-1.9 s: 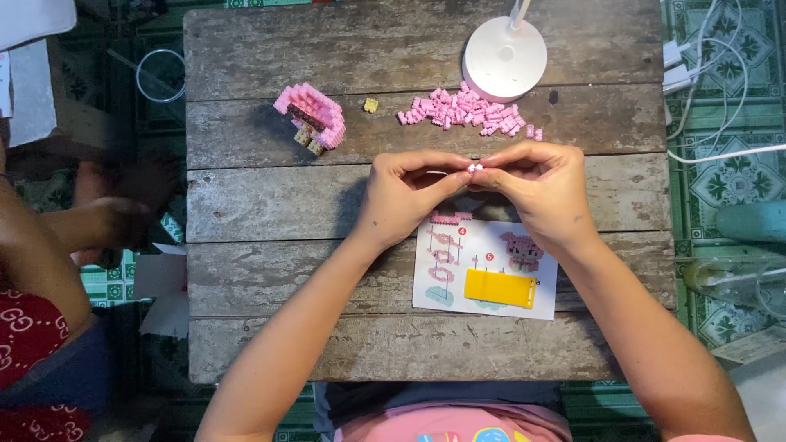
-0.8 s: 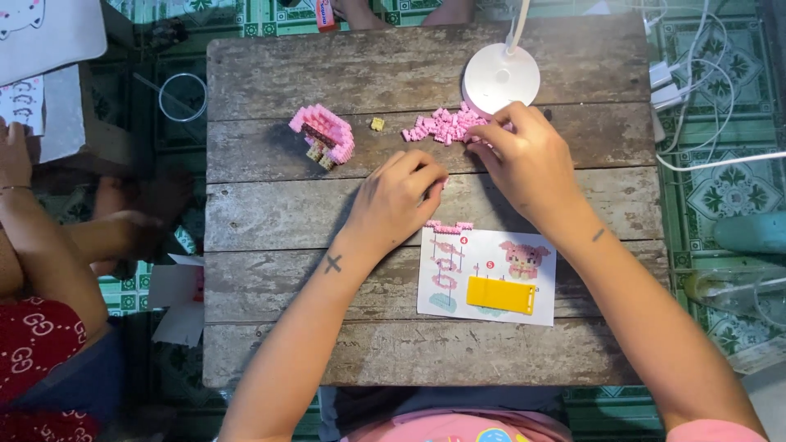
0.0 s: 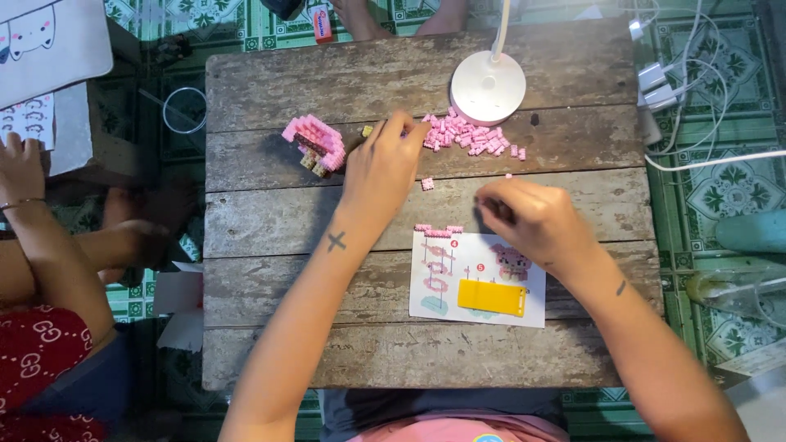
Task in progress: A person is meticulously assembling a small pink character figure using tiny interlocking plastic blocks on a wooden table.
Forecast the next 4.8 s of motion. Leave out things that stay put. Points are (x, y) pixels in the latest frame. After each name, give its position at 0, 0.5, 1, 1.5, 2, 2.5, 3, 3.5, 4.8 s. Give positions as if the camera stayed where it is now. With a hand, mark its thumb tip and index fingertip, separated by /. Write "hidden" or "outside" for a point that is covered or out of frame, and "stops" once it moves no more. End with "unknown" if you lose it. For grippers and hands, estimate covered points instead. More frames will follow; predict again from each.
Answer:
pink block strip assembly: (438, 231) (438, 231) (438, 231) (438, 231) (438, 231) (438, 231) (438, 231) (438, 241) (449, 257)
small pink joined brick piece: hidden (478, 192) (478, 191) (470, 193) (468, 195) (470, 196) (468, 210) (472, 217) (456, 227)
left hand: (414, 145)/(423, 134) (416, 141)/(418, 139) (416, 140)/(414, 140) (463, 198)/(463, 184) (466, 200)/(464, 186) (468, 202)/(465, 188) (431, 210)/(434, 203) (420, 231)/(427, 230) (441, 238)/(443, 234)
right hand: (482, 204)/(478, 197) (486, 193)/(478, 183) (484, 195)/(481, 180) (475, 196)/(475, 180) (476, 203)/(475, 185) (472, 202)/(475, 188) (474, 211)/(468, 203) (478, 223)/(473, 212) (467, 237)/(461, 234)

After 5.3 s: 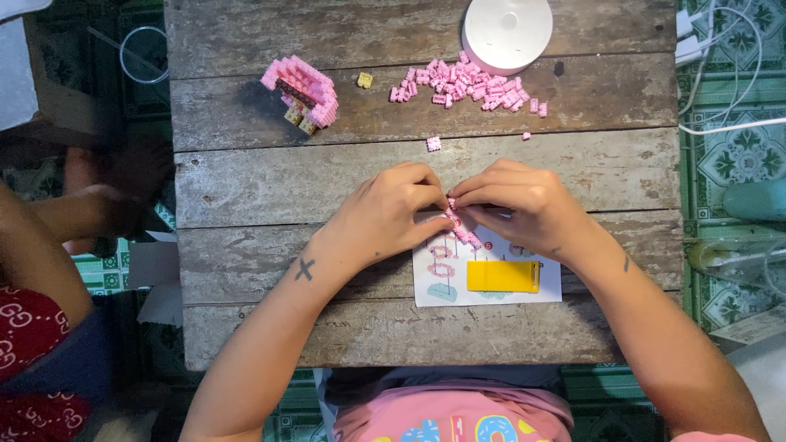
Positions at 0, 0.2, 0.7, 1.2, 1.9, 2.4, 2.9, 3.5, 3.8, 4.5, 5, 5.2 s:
pink block strip assembly: (461, 227) (459, 227) (459, 224) (460, 226) (460, 226) (460, 226) (461, 226) (461, 227) (460, 226) (464, 212) (436, 215) (436, 214)
left hand: (447, 221)/(440, 210) (444, 221)/(437, 214) (444, 220)/(438, 215) (446, 219)/(440, 214) (444, 218)/(440, 213) (445, 218)/(440, 213) (445, 219)/(441, 214) (446, 218)/(441, 211) (444, 221)/(439, 214) (438, 205)/(432, 197) (424, 180)/(426, 176) (439, 222)/(436, 183)
right hand: (465, 211)/(458, 208) (465, 209)/(456, 207) (463, 206)/(456, 204) (462, 207)/(456, 205) (463, 207)/(457, 204) (464, 206)/(460, 205) (462, 207)/(458, 204) (465, 209)/(455, 202) (459, 211)/(458, 207) (462, 191)/(456, 183) (454, 169)/(446, 159) (440, 152)/(437, 145)

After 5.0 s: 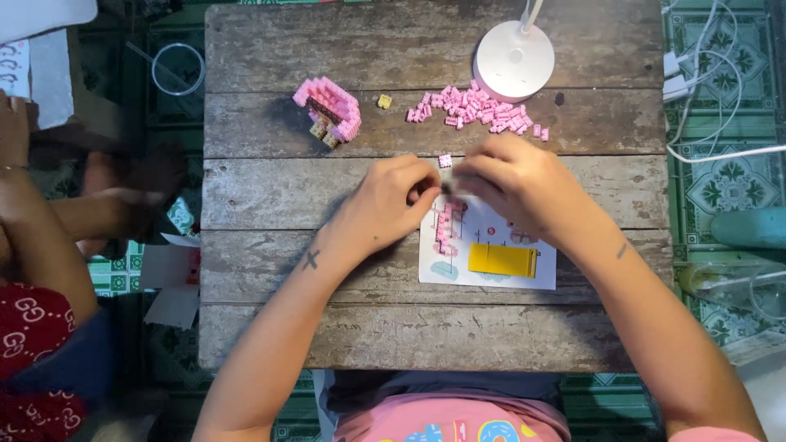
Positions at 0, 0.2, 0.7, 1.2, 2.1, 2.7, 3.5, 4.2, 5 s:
pink block strip assembly: (446, 226) (446, 225) (448, 208) (446, 173) (448, 166) (446, 168) (447, 171) (449, 173) (446, 190)
small square pink block piece: (445, 161) (450, 167) (463, 179) (477, 193) (479, 187) (477, 188) (476, 190) (477, 192) (474, 202)
left hand: (436, 194)/(438, 190) (449, 232)/(447, 197) (451, 230)/(453, 190) (450, 188)/(448, 165) (457, 181)/(457, 161) (458, 182)/(453, 157) (458, 185)/(453, 164) (459, 187)/(454, 167) (450, 191)/(455, 150)
right hand: (464, 185)/(458, 175) (451, 169)/(449, 162) (494, 195)/(485, 179) (478, 201)/(475, 185) (485, 192)/(481, 178) (479, 198)/(474, 182) (474, 202)/(471, 188) (473, 204)/(472, 189) (472, 215)/(471, 194)

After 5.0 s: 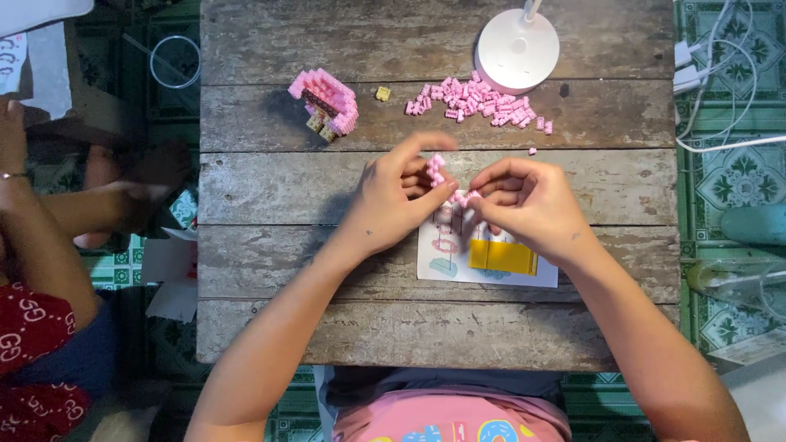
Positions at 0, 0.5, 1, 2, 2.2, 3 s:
pink block strip assembly: (445, 184) (450, 206) (434, 226) (443, 238) stops
tiny pink brick: hidden hidden hidden (470, 197) (465, 200) (454, 207)
left hand: (448, 185)/(453, 143) (455, 207)/(459, 178) (426, 217)/(429, 201) (458, 212)/(471, 195) (440, 214)/(452, 203) (441, 222)/(444, 213)
right hand: (471, 210)/(470, 188) (473, 215)/(467, 205) (449, 114)/(450, 103) (483, 207)/(475, 203) (478, 209)/(471, 205) (469, 219)/(464, 212)

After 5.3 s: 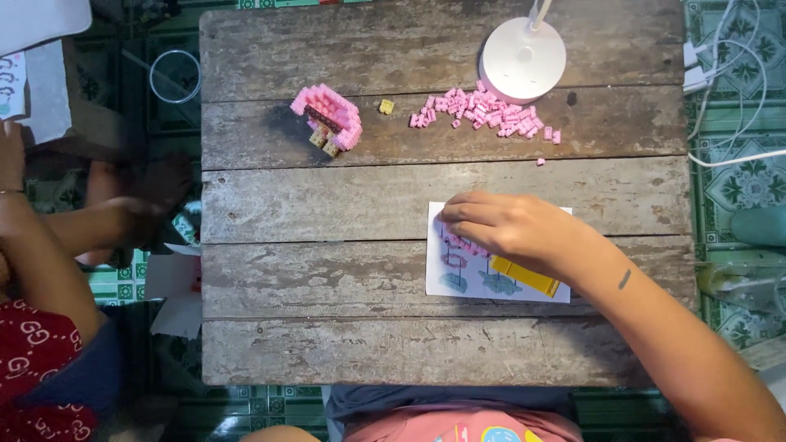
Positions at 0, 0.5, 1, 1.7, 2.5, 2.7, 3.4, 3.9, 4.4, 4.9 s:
pink block strip assembly: (459, 242) (470, 246) (452, 245) (464, 223) (460, 218) (459, 217) (454, 213) (470, 220) stops
tiny pink brick: hidden hidden (486, 195) (474, 196) (459, 197) stops
right hand: (458, 232)/(452, 232) (501, 193)/(492, 184) (494, 204)/(484, 189) (501, 197)/(496, 194) (470, 202)/(467, 202) (469, 202)/(468, 202) (473, 203)/(470, 203) (520, 135)/(519, 133) (512, 151)/(509, 150) (504, 200)/(498, 197)

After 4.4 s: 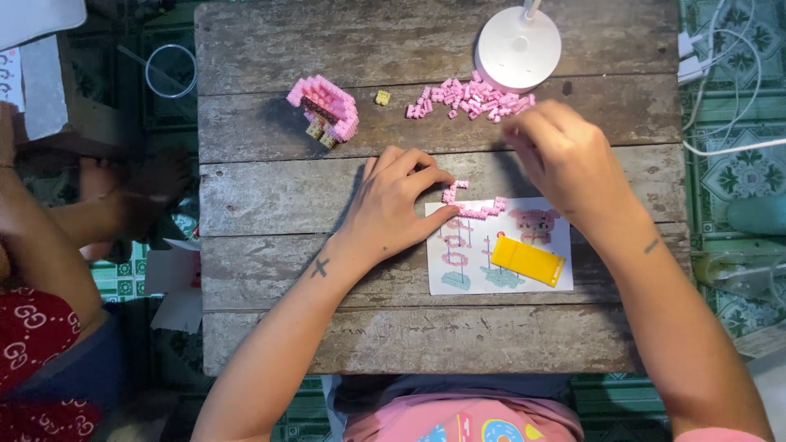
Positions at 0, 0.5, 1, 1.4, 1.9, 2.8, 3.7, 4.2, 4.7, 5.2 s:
tiny pink brick: hidden hidden hidden hidden hidden (499, 123) (483, 159) (474, 180) stops
right hand: (510, 136)/(507, 135) (503, 186)/(497, 183) (479, 185)/(475, 184) (479, 184)/(474, 183) (481, 180)/(478, 181) (510, 133)/(500, 132) (498, 184)/(490, 178) (479, 186)/(481, 185) (483, 187)/(482, 186) (500, 117)/(500, 117)

